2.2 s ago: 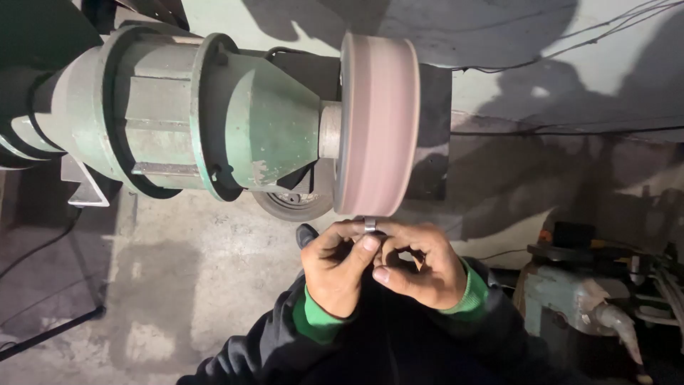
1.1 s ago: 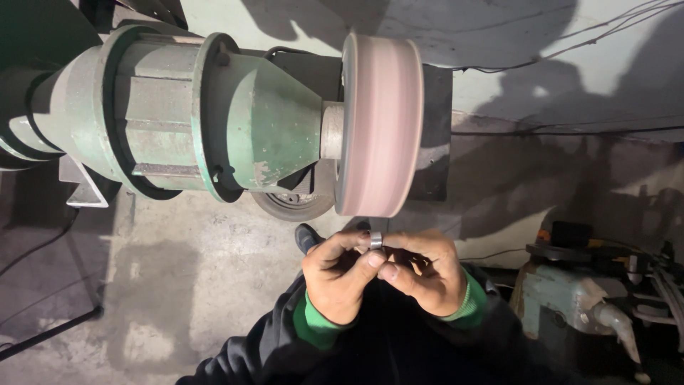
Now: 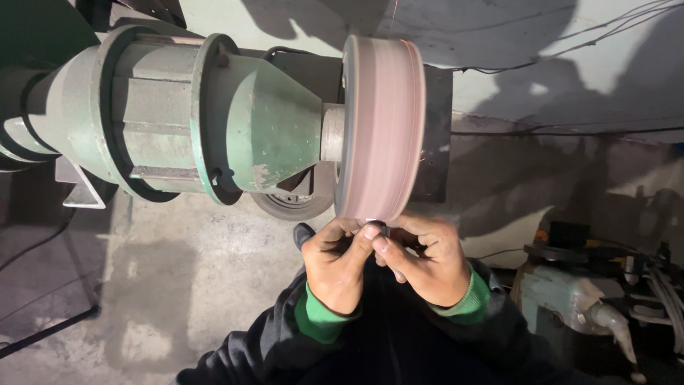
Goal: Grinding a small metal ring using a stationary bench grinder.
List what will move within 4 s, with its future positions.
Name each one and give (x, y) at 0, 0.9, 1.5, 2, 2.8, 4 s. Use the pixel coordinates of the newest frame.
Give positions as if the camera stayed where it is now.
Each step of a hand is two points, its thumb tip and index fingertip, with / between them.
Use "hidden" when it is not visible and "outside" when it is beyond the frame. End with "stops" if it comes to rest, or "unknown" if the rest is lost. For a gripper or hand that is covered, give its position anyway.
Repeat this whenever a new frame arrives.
small shiny metal ring: (375, 225) (375, 225) (378, 224) (387, 267) (380, 257) (379, 257)
left hand: (372, 230)/(375, 230) (375, 239)/(378, 226) (373, 228)/(377, 230) (387, 277)/(386, 247) (384, 271)/(382, 236) (384, 268)/(371, 239)
right hand: (381, 241)/(368, 215) (383, 249)/(375, 226) (379, 241)/(369, 217) (386, 299)/(381, 267) (415, 316)/(377, 254) (411, 267)/(377, 258)

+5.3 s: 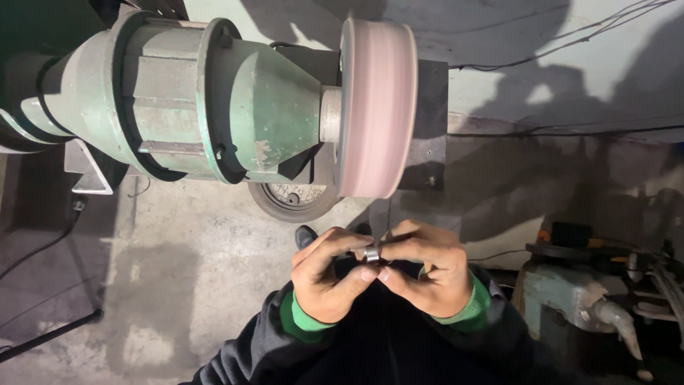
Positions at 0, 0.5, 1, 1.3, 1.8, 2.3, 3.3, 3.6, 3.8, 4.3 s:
small shiny metal ring: (372, 253) (378, 248) (371, 244) (374, 238) (371, 219) (367, 202) (373, 202) (373, 206) (370, 211) (365, 203)
left hand: (374, 266)/(364, 240) (372, 257)/(364, 254) (367, 259)/(368, 253) (362, 254)/(359, 242) (366, 235)/(368, 226) (365, 218)/(366, 213) (367, 215)/(366, 206) (364, 218)/(364, 205) (362, 225)/(361, 213) (359, 216)/(362, 207)
right hand: (382, 270)/(381, 252) (385, 262)/(383, 250) (376, 253)/(384, 239) (378, 253)/(380, 244) (380, 230)/(381, 227) (381, 213)/(375, 207) (382, 216)/(381, 209) (379, 219)/(381, 209) (379, 226)/(377, 216) (374, 216)/(366, 206)

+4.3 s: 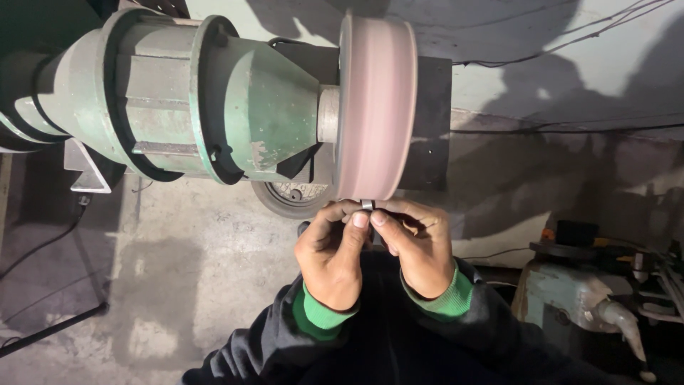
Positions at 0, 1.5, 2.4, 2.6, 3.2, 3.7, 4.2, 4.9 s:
small shiny metal ring: (367, 204) (389, 234) (385, 250) (379, 244) (371, 216) (367, 202) stops
left hand: (361, 218)/(363, 209) (379, 247)/(376, 236) (376, 260)/(370, 254) (372, 254)/(366, 246) (366, 229)/(360, 223) (362, 215)/(366, 209) (364, 215)/(365, 207) (362, 208)/(365, 206)
right hand: (376, 218)/(368, 208) (393, 250)/(394, 237) (398, 261)/(401, 246) (415, 258)/(421, 245) (386, 229)/(413, 228) (380, 210)/(421, 228) (382, 211)/(423, 230) (380, 205)/(418, 224)

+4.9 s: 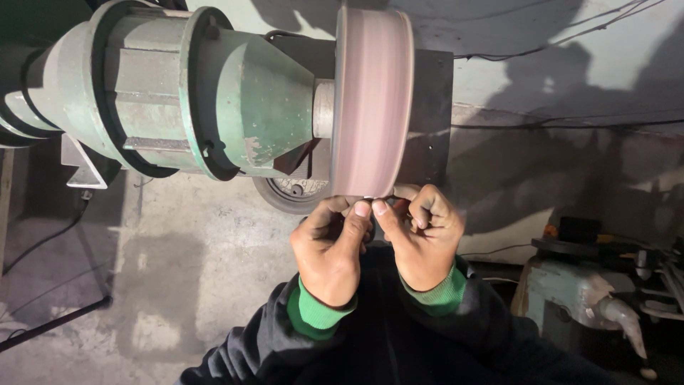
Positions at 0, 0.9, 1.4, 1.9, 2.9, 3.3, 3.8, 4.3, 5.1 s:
small shiny metal ring: (369, 200) (386, 251) (392, 266) (375, 211) (367, 201) stops
left hand: (364, 207)/(367, 206) (381, 257)/(376, 249) (382, 279)/(381, 266) (364, 223)/(365, 210) (363, 212)/(366, 202) (363, 215)/(365, 205) (363, 213)/(359, 200) stops
right hand: (381, 205)/(420, 223) (392, 253)/(435, 268) (399, 273)/(442, 283) (383, 221)/(421, 240) (380, 209)/(418, 228) (380, 208)/(409, 220) (377, 209)/(404, 224) (377, 207)/(408, 221) (379, 209)/(414, 221)

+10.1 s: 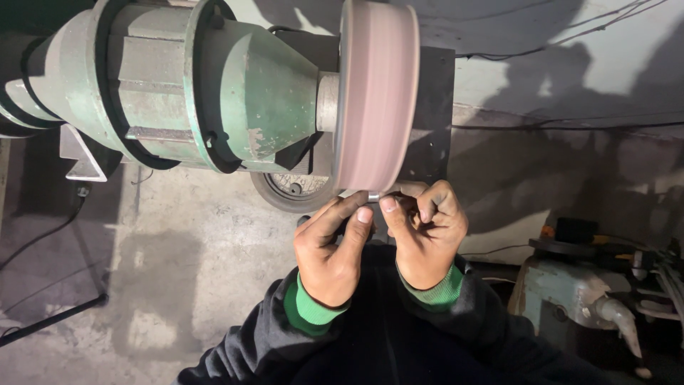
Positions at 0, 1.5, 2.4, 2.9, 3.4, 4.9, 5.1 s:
small shiny metal ring: (374, 196) (360, 310) (360, 310) (360, 311) (236, 224) hidden hidden
small shiny metal ring: hidden hidden hidden hidden hidden (410, 136) (405, 156)
left hand: (366, 211)/(367, 194) (359, 320)/(350, 301) (353, 343)/(345, 330) (349, 325)/(341, 305) (250, 232)/(226, 222) (374, 227)/(372, 215) (354, 215)/(349, 196)
right hand: (388, 199)/(422, 215) (385, 315)/(415, 310) (379, 322)/(407, 318) (379, 311)/(405, 295) (392, 284)/(398, 263) (417, 145)/(417, 133) (408, 164)/(407, 143)

